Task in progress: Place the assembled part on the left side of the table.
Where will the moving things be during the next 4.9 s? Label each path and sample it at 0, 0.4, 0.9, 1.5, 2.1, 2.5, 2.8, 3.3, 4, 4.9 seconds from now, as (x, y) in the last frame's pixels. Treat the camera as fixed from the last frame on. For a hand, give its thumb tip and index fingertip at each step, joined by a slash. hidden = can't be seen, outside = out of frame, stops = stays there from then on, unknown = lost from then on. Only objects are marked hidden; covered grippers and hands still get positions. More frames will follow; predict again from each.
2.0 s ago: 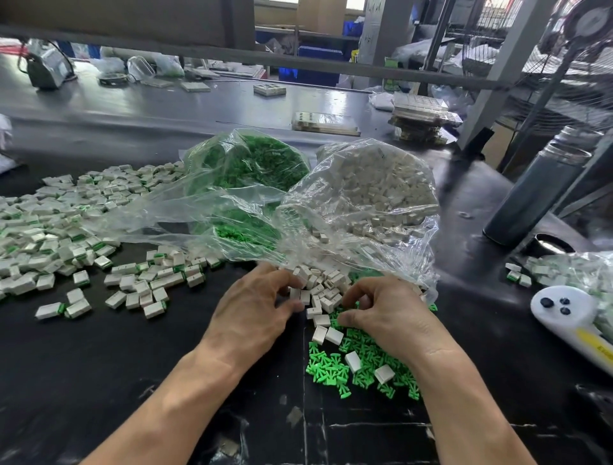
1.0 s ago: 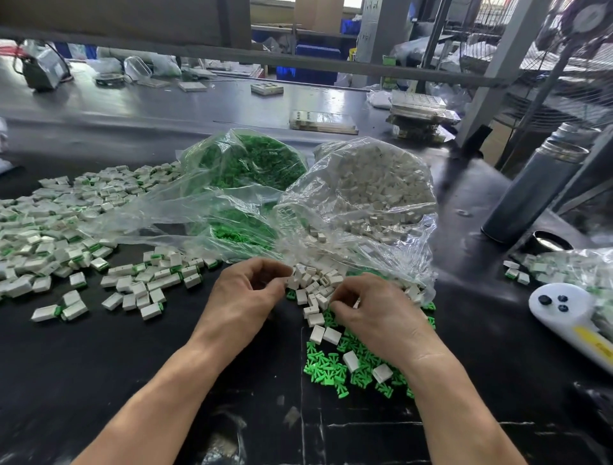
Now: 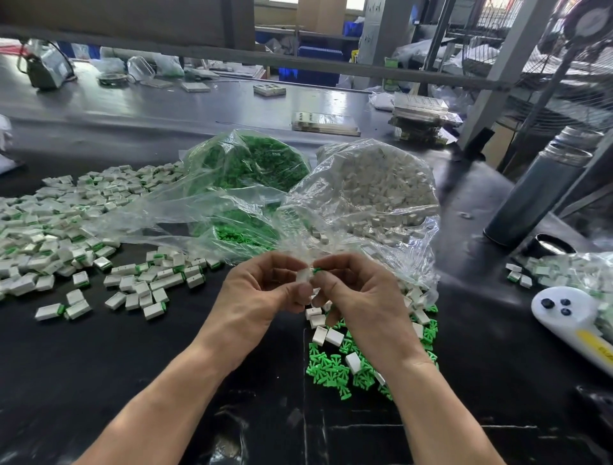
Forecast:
white plastic block: (304, 275) (295, 270) (298, 269) (301, 279) (302, 280) (301, 283) (300, 286) (300, 273) (298, 272) (321, 274)
small green clip: (315, 271) (307, 274) (308, 273) (312, 280) (309, 281) (308, 284) (305, 286) (310, 272) (308, 270) (327, 272)
left hand: (316, 286)/(309, 265) (312, 281)/(294, 264) (299, 271)/(298, 261) (308, 283)/(300, 275) (305, 285)/(306, 279) (302, 289)/(304, 283) (301, 292)/(304, 286) (305, 279)/(304, 271) (305, 273)/(304, 269) (330, 278)/(323, 274)
right hand: (315, 276)/(315, 268) (309, 281)/(303, 271) (309, 277)/(309, 265) (312, 283)/(312, 278) (313, 285)/(308, 284) (310, 287)/(308, 287) (310, 290)/(306, 291) (313, 280)/(309, 276) (318, 272)/(307, 273) (333, 252)/(298, 280)

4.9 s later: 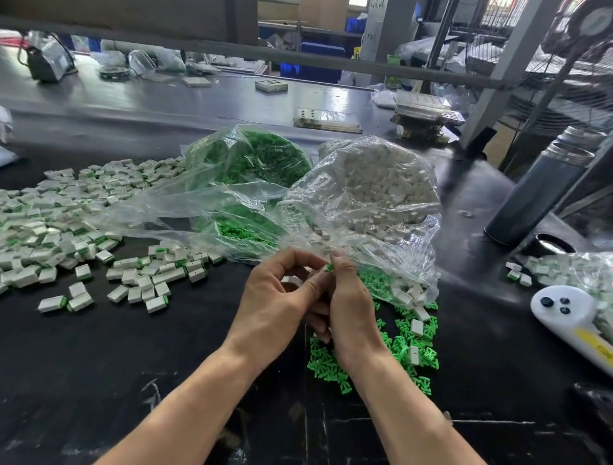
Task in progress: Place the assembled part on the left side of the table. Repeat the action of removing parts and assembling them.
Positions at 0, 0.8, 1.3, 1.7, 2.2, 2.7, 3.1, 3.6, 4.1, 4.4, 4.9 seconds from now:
white plastic block: (324, 269) (322, 267) (321, 266) (309, 263) (267, 267) (230, 271) (203, 274) stops
small green clip: (329, 268) (326, 265) (325, 264) (313, 262) (272, 266) (237, 270) (212, 272) stops
left hand: (332, 273)/(326, 270) (329, 267)/(326, 266) (330, 266)/(325, 264) (318, 265)/(312, 258) (261, 281)/(258, 280) (267, 272)/(266, 266) (289, 283)/(283, 277) (289, 286)/(290, 283) (291, 284)/(298, 279) (293, 283)/(294, 273) (299, 279)/(296, 268)
right hand: (335, 248)/(300, 275) (333, 255)/(293, 267) (331, 254)/(292, 264) (320, 253)/(315, 261) (335, 262)/(332, 271) (341, 277)/(344, 286) (332, 288)/(333, 293) (328, 286)/(331, 294) (327, 311)/(333, 311) (325, 315)/(335, 315) (326, 316)/(335, 315)

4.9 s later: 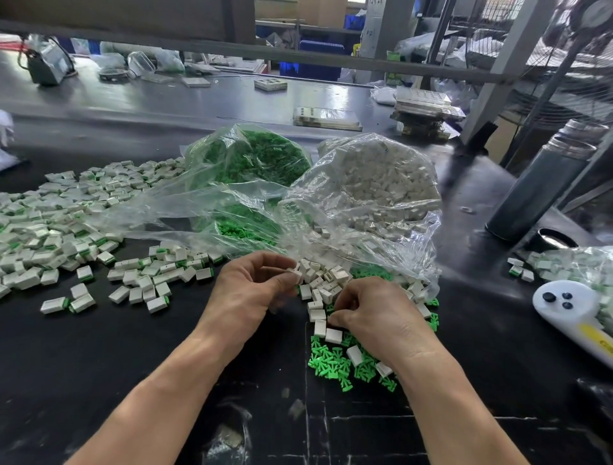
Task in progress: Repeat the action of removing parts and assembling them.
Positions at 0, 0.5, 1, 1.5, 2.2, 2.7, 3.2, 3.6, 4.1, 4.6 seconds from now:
white plastic block: (294, 273) (299, 266) (307, 273) (307, 273) (311, 275) (306, 278) (304, 281) (305, 287) (313, 274) (322, 272)
small green clip: hidden (330, 311) (326, 280) (313, 271) (314, 272) hidden hidden hidden (321, 272) (328, 269)
left hand: (299, 277)/(295, 266) (298, 266)/(294, 262) (307, 275)/(303, 267) (310, 277)/(308, 270) (314, 280)/(309, 274) (304, 286)/(306, 281) (300, 287)/(304, 281) (301, 291)/(305, 286) (317, 272)/(313, 268) (329, 275)/(325, 272)
right hand: (327, 314)/(335, 313) (326, 315)/(336, 310) (324, 280)/(331, 280) (316, 274)/(317, 268) (319, 270)/(317, 276) (309, 277)/(312, 284) (306, 283)/(307, 287) (308, 287)/(306, 290) (338, 243)/(303, 293) (341, 250)/(302, 279)

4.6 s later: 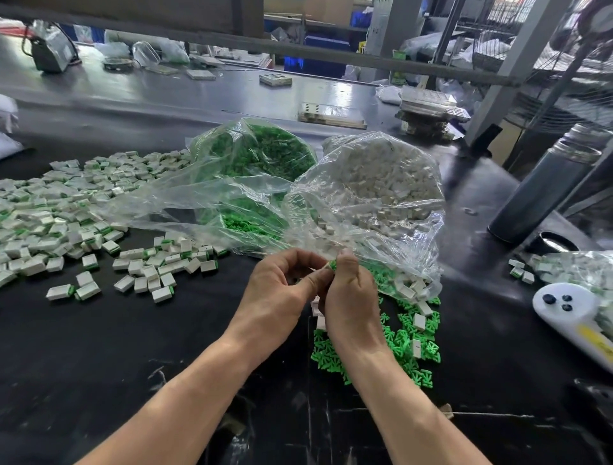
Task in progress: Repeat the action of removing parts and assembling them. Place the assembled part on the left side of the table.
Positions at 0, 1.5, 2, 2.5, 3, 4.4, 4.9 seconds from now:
white plastic block: (328, 267) (324, 265) (325, 266) (319, 260) (310, 266) (206, 266) (206, 266)
small green clip: (333, 265) hidden hidden (324, 259) (314, 262) (215, 263) (215, 263)
left hand: (335, 269)/(330, 267) (332, 265)/(329, 265) (331, 267)/(330, 265) (333, 261)/(321, 256) (314, 273)/(311, 267) (306, 283)/(302, 272) (306, 284)/(306, 273)
right hand: (347, 246)/(307, 274) (341, 247)/(311, 278) (340, 256)/(305, 270) (348, 239)/(319, 279) (316, 262)/(313, 269) (343, 274)/(347, 288) (335, 294)/(342, 299)

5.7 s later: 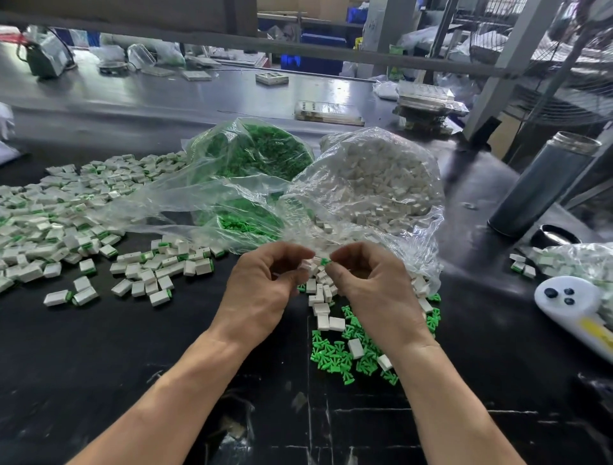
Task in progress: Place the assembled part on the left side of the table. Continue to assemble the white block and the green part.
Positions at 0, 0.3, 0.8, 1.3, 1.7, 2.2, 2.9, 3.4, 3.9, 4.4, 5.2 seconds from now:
white plastic block: (308, 266) (306, 269) (304, 269) (305, 269) (310, 275) (309, 270) (318, 263) (317, 264) (321, 262) (319, 267) (323, 267)
small green clip: (325, 261) (311, 264) (314, 272) (315, 270) hidden hidden (328, 263) (324, 264) (329, 262) (325, 266) (330, 265)
left hand: (310, 272)/(315, 258) (308, 277)/(311, 260) (308, 272)/(307, 255) (309, 274)/(308, 271) (310, 280)/(311, 272) (307, 276)/(310, 270) (324, 267)/(317, 266) (322, 268)/(318, 271) (324, 266)/(320, 268) (325, 271)/(326, 267) (329, 270)/(325, 266)
right hand: (326, 263)/(331, 261) (312, 271)/(314, 262) (314, 276)/(313, 272) (315, 277)/(314, 276) (315, 282)/(313, 281) (316, 278)/(311, 276) (340, 237)/(304, 291) (334, 237)/(302, 290) (339, 237)/(304, 293) (330, 241)/(290, 268) (339, 243)/(291, 270)

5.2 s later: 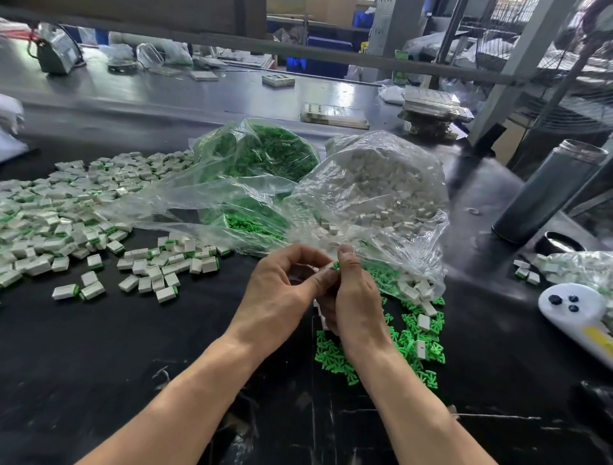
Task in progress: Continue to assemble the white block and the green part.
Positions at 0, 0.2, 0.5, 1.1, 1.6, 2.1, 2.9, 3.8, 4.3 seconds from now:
white plastic block: (329, 268) (329, 268) (328, 266) (326, 267) (329, 262) (330, 267) (312, 258) (314, 265) (292, 272)
small green clip: (336, 266) (334, 267) (334, 265) (334, 262) (334, 260) (327, 259) (316, 257) (319, 264) hidden
left hand: (335, 270)/(332, 267) (335, 272)/(331, 269) (334, 269)/(331, 268) (334, 269)/(331, 266) (335, 265)/(331, 261) (336, 269)/(332, 266) (316, 259)/(315, 254) (315, 264)/(319, 257) (294, 271)/(292, 273)
right hand: (346, 244)/(297, 270) (344, 244)/(294, 270) (340, 243)/(298, 264) (342, 244)/(300, 269) (344, 242)/(301, 276) (347, 256)/(309, 282) (325, 260)/(320, 261) (321, 268)/(319, 271) (358, 239)/(350, 284)

